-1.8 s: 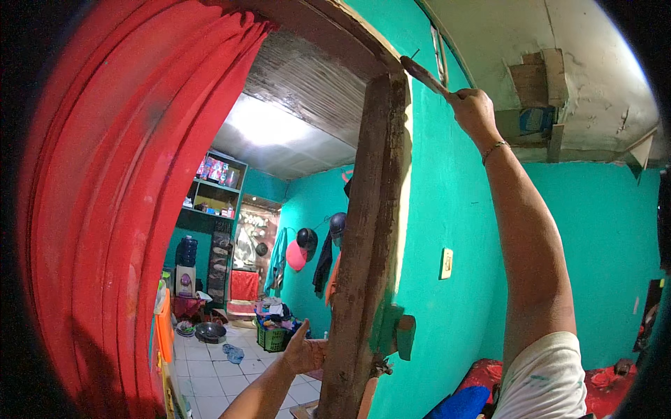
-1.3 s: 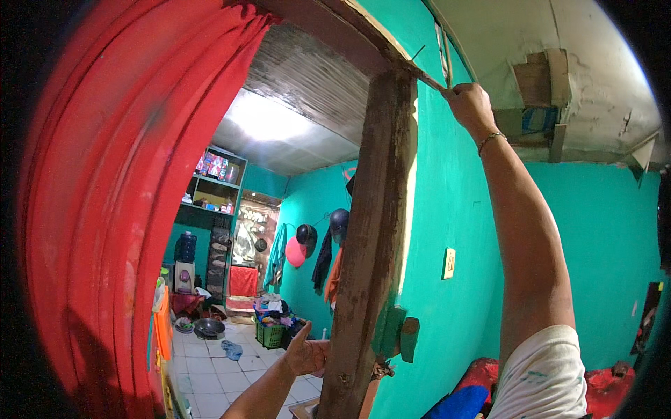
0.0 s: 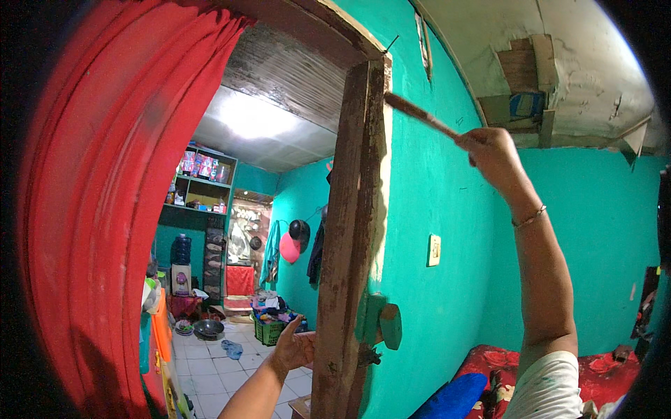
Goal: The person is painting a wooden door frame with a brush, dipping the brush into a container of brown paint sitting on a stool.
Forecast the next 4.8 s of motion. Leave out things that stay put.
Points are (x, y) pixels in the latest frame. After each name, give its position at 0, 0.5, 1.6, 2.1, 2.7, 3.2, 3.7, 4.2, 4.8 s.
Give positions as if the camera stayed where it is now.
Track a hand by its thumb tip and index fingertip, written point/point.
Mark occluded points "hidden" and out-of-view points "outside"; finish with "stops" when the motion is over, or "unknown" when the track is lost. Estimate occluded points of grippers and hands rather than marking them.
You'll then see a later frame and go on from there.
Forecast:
wide paintbrush: (428, 119) (416, 71) (413, 77) (412, 55) (422, 52) (429, 46) (412, 56) (410, 52) (409, 50)
left hand: (296, 316)/(328, 335) (298, 317)/(330, 334) (300, 321)/(328, 335) (304, 322)/(330, 335) (309, 324)/(335, 335) (307, 324)/(332, 336) stops
right hand: (457, 138)/(462, 148) (437, 82)/(438, 83) (437, 85)/(437, 81) (433, 66)/(434, 64) (440, 63)/(445, 65) (447, 59)/(449, 59) (432, 65)/(435, 66) (425, 60)/(432, 63) (428, 58)/(431, 60)

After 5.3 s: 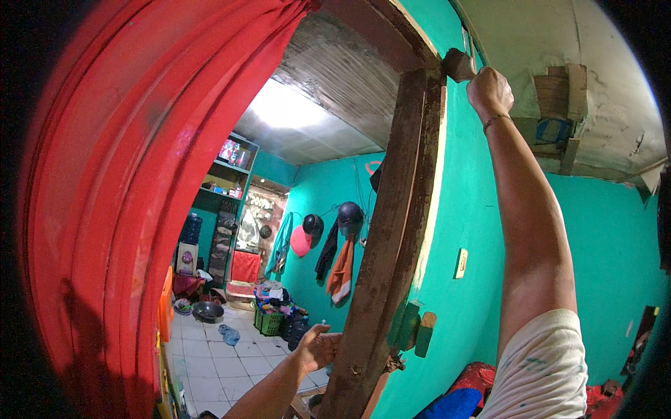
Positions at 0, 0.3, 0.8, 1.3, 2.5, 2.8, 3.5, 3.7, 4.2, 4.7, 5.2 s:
wide paintbrush: (464, 67) (470, 64) (472, 65) (469, 92) (479, 135) (468, 79) (476, 80) (465, 85) (473, 88) (470, 167) (467, 99)
left hand: (324, 326)/(349, 338) (326, 326)/(350, 338) (324, 325)/(348, 337) (325, 326)/(346, 337) (318, 326)/(344, 335) (316, 326)/(335, 336) (317, 326)/(335, 338) (319, 325)/(336, 337) (320, 326)/(337, 336) (321, 327)/(343, 334) (319, 328)/(346, 336)
right hand: (480, 78)/(481, 81) (485, 78)/(486, 79) (486, 79)/(489, 81) (490, 104)/(490, 104) (507, 155)/(505, 152) (488, 95)/(487, 91) (495, 95)/(494, 92) (484, 96)/(483, 91) (499, 101)/(498, 99) (501, 176)/(499, 176) (488, 111)/(488, 113)

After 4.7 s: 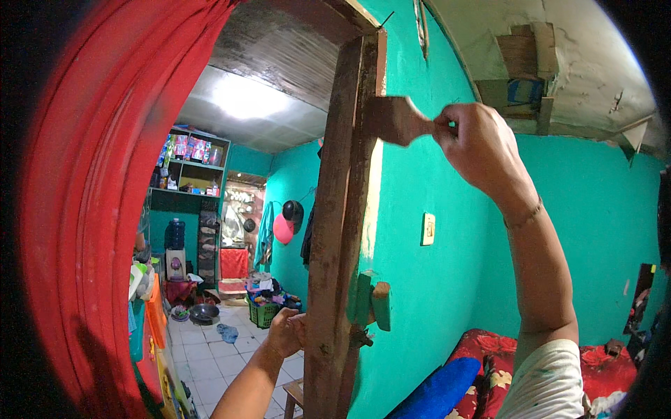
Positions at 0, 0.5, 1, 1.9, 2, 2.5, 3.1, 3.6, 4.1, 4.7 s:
wide paintbrush: (409, 123) (404, 56) (415, 117) (422, 119) (427, 82) (405, 98) (407, 59) (416, 37) (402, 108) (422, 118)
right hand: (445, 127)/(445, 128) (428, 64)/(430, 66) (456, 126)/(452, 125) (460, 132)/(458, 132) (460, 97)/(458, 95) (439, 101)/(439, 101) (428, 66)/(432, 64) (441, 47)/(439, 42) (433, 117)/(435, 116) (457, 139)/(454, 138)

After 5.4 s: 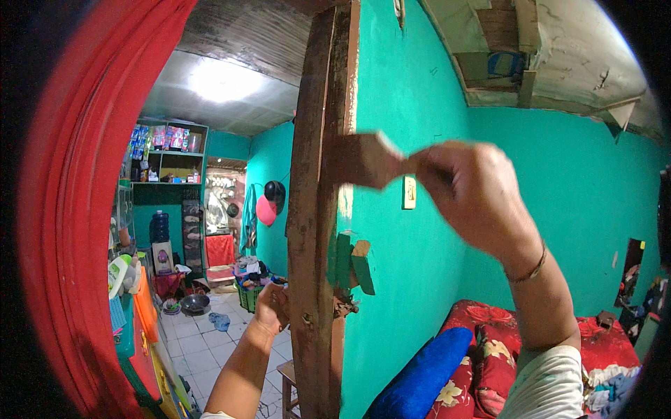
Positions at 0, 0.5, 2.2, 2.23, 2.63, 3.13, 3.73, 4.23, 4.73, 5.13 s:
wide paintbrush: (380, 162) (371, 140) (375, 96) (373, 105) (381, 144) (373, 86) (402, 90) (373, 196) (375, 204) (379, 125)
right hand: (429, 167)/(424, 166) (416, 156)/(416, 156) (416, 99)/(410, 97) (415, 113)/(410, 109) (436, 163)/(424, 152) (407, 103)/(403, 96) (438, 110)/(433, 105) (426, 208)/(414, 194) (424, 182)/(414, 173) (432, 122)/(423, 115)

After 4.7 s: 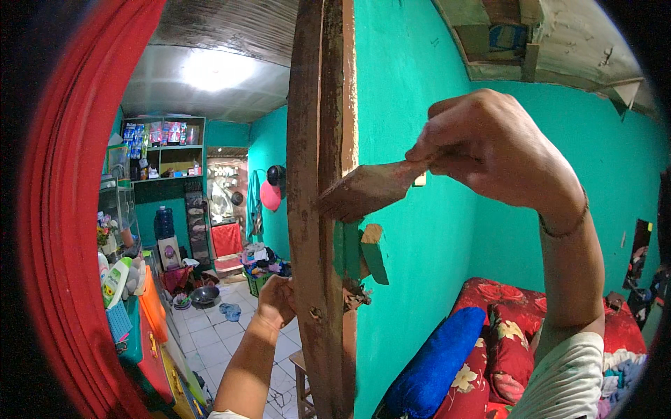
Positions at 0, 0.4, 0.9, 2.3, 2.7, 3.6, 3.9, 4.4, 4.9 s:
wide paintbrush: (386, 182) (386, 88) (385, 31) (394, 46) (386, 2) (384, 31) (398, 164) (384, 68) (407, 80)
right hand: (442, 154)/(430, 144) (449, 84)/(437, 75) (433, 34)/(431, 31) (437, 43)/(440, 39) (423, 3)/(422, 7) (421, 36)/(426, 39) (458, 163)/(452, 160) (432, 86)/(430, 86) (456, 103)/(451, 103)

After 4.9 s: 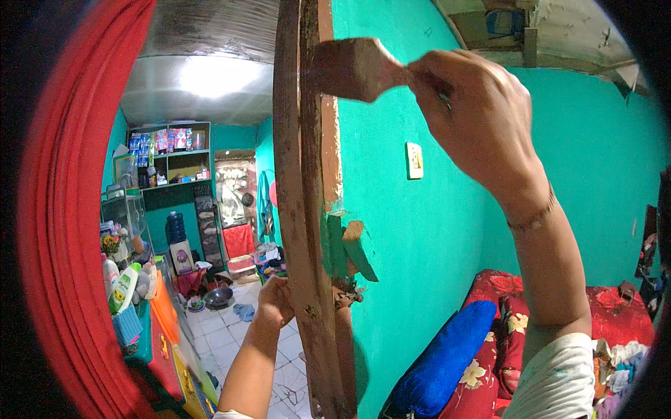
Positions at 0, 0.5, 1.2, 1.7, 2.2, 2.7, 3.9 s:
wide paintbrush: (374, 71) (375, 156) (361, 148) (354, 161) (358, 169) (361, 138) outside
right hand: (429, 90)/(426, 90) (428, 136)/(430, 120) (411, 124)/(412, 121) (403, 136)/(406, 129) (408, 139)/(409, 133) (422, 115)/(425, 105) outside

